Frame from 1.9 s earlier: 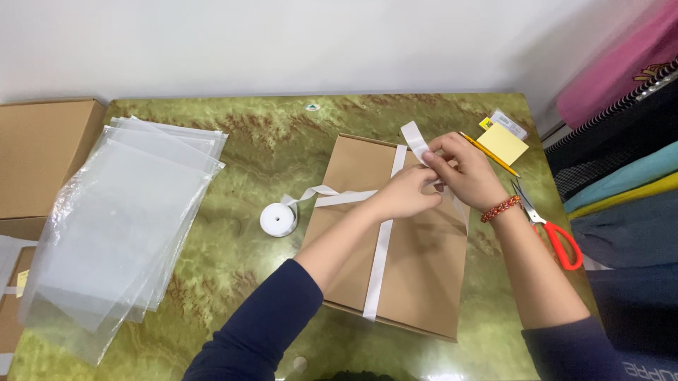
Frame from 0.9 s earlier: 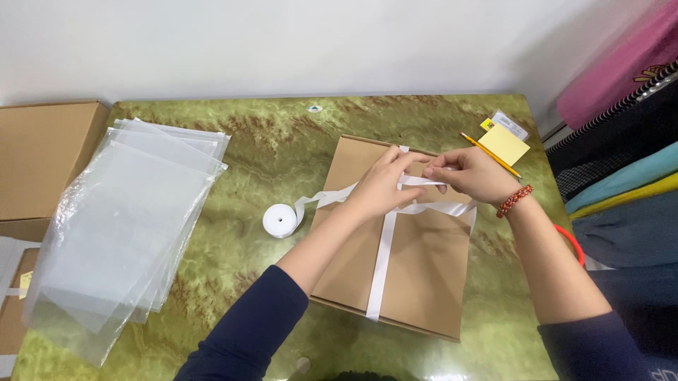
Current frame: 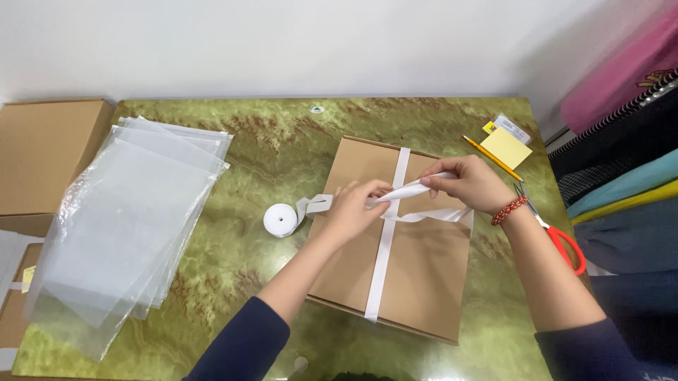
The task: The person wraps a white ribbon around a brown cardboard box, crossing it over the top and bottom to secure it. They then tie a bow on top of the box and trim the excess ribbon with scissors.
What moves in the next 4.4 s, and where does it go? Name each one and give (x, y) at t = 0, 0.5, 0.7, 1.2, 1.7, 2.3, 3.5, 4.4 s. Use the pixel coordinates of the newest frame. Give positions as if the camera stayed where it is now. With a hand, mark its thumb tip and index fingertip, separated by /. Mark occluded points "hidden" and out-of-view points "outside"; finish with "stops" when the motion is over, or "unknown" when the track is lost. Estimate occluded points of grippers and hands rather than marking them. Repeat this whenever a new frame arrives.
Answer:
white ribbon: (400, 195) (394, 216) (394, 223) (426, 182) (434, 177) (406, 187) (422, 174) (420, 199)
left hand: (388, 206)/(392, 190) (331, 255)/(302, 227) (345, 260)/(316, 222) (423, 180)/(427, 192) (421, 174)/(437, 169) (413, 144)/(405, 141) (430, 156)/(426, 167) (431, 184)/(428, 190)
right hand: (425, 186)/(421, 184) (416, 190)/(415, 190) (413, 188)/(410, 188) (441, 167)/(438, 149) (446, 158)/(449, 148) (493, 134)/(498, 135) (430, 194)/(420, 187) (424, 204)/(426, 204)

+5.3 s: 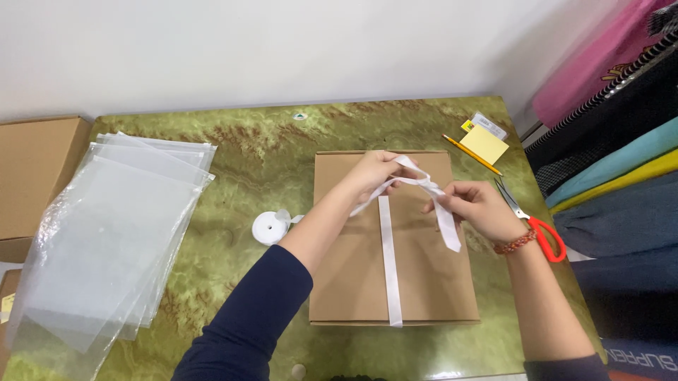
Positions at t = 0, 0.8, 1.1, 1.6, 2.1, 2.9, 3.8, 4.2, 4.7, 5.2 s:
brown cardboard box: (390, 235) (390, 235) (390, 235) (390, 235) (390, 235) (390, 235) (394, 233) (395, 231) (380, 246) (375, 240)
white ribbon: (408, 180) (399, 211) (396, 211) (390, 223) (389, 220) (392, 223) (395, 223) (396, 223) (376, 239) (364, 238)
left hand: (408, 165)/(418, 164) (337, 192)/(339, 196) (331, 192)/(327, 201) (310, 195)/(306, 205) (267, 163)/(270, 159) (280, 168)/(275, 160) (335, 293)/(319, 289) (340, 290)/(316, 277) (294, 252)/(280, 240) (357, 240)/(355, 262)
right hand: (435, 196)/(436, 207) (475, 221)/(476, 235) (462, 208)/(460, 214) (423, 231)/(429, 235) (412, 234)/(416, 234) (408, 233)/(413, 234) (410, 231)/(418, 238) (410, 232)/(419, 239) (380, 259)/(383, 257) (362, 258)/(365, 258)

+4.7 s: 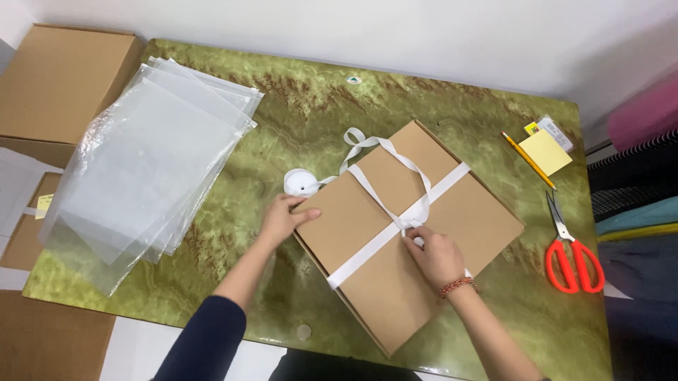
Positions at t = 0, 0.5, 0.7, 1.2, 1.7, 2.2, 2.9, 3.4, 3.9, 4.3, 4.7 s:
left hand: (319, 215)/(307, 201) (388, 218)/(380, 240) (397, 227)/(391, 233) (395, 228)/(393, 227) (405, 221)/(401, 220) (392, 230)/(390, 233) (383, 225)/(380, 228) (386, 220)/(383, 223) (383, 222)/(380, 225) (381, 229)/(376, 233) (368, 232)/(362, 229)
right hand: (406, 243)/(409, 242) (388, 238)/(390, 238) (389, 242)/(390, 241) (421, 232)/(413, 217) (435, 206)/(431, 203) (436, 210)/(435, 208) (433, 209)/(438, 208) (439, 197)/(439, 198) (444, 205)/(439, 208) (441, 209)/(438, 211) (452, 209)/(446, 195)

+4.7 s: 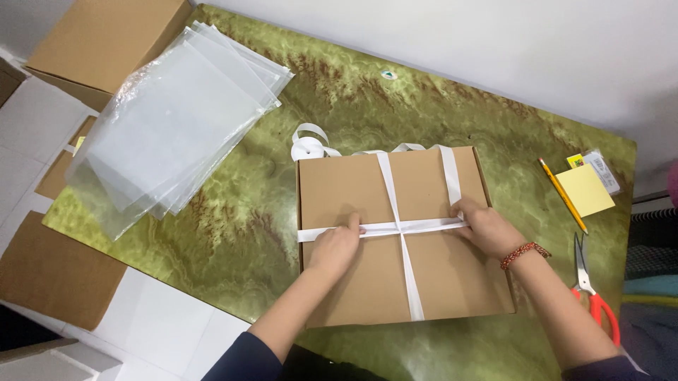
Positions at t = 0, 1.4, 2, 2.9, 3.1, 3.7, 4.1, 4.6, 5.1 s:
left hand: (360, 234)/(355, 231) (367, 215)/(359, 218) (365, 212)/(358, 212) (357, 232)/(364, 227) (358, 232)/(366, 230) (363, 237)/(362, 238) (365, 244)/(363, 246) (360, 237)/(357, 239) (353, 237)/(354, 243)
right hand: (456, 230)/(452, 213) (438, 202)/(437, 199) (433, 185)/(437, 185) (458, 215)/(454, 212) (457, 213)/(456, 212) (460, 236)/(464, 234) (460, 245)/(462, 243) (459, 231)/(464, 229) (454, 219)/(444, 212)

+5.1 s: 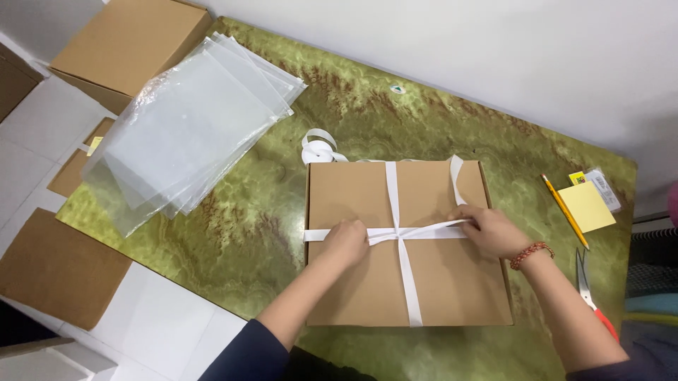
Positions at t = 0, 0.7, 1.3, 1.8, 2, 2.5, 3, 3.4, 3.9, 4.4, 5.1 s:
white ribbon: (398, 233) (403, 235) (407, 232) (406, 233) (404, 232) (402, 234) (402, 231) (405, 229) (407, 228) (408, 229) (408, 220)
left hand: (361, 242)/(361, 248) (378, 243)/(378, 240) (391, 234)/(389, 235) (387, 236)/(385, 238) (385, 236)/(385, 236) (381, 241)/(382, 244) (383, 251)/(389, 251) (389, 239)/(384, 245) (390, 225)/(385, 232) (394, 199)/(398, 210) (405, 223)/(411, 212)
right hand: (460, 228)/(451, 221) (423, 271)/(423, 252) (425, 233)/(425, 235) (432, 232)/(435, 242) (431, 234)/(433, 243) (429, 231)/(435, 240) (413, 210)/(417, 211) (428, 210)/(431, 220) (445, 230)/(452, 246) (431, 218)/(420, 227) (407, 228)/(411, 222)

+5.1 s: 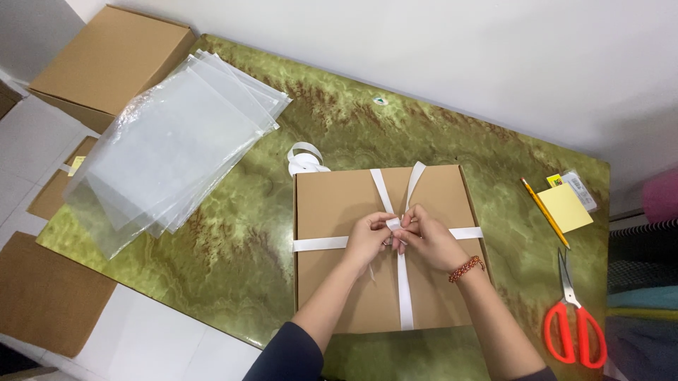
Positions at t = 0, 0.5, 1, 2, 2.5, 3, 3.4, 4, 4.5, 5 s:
left hand: (393, 230)/(398, 219) (399, 230)/(407, 219) (401, 223)/(405, 222) (397, 237)/(398, 233) (396, 234)/(401, 233) (395, 229)/(396, 221) (388, 229)/(388, 223) (387, 231)/(385, 225) (386, 238)/(386, 232) (378, 240)/(375, 237)
right hand: (395, 235)/(399, 229) (391, 234)/(402, 220) (405, 233)/(412, 219) (402, 227)/(400, 218) (405, 226)/(403, 225) (411, 221)/(410, 222) (420, 219)/(418, 221) (415, 221)/(412, 223) (418, 223)/(418, 224) (420, 229)/(418, 230)

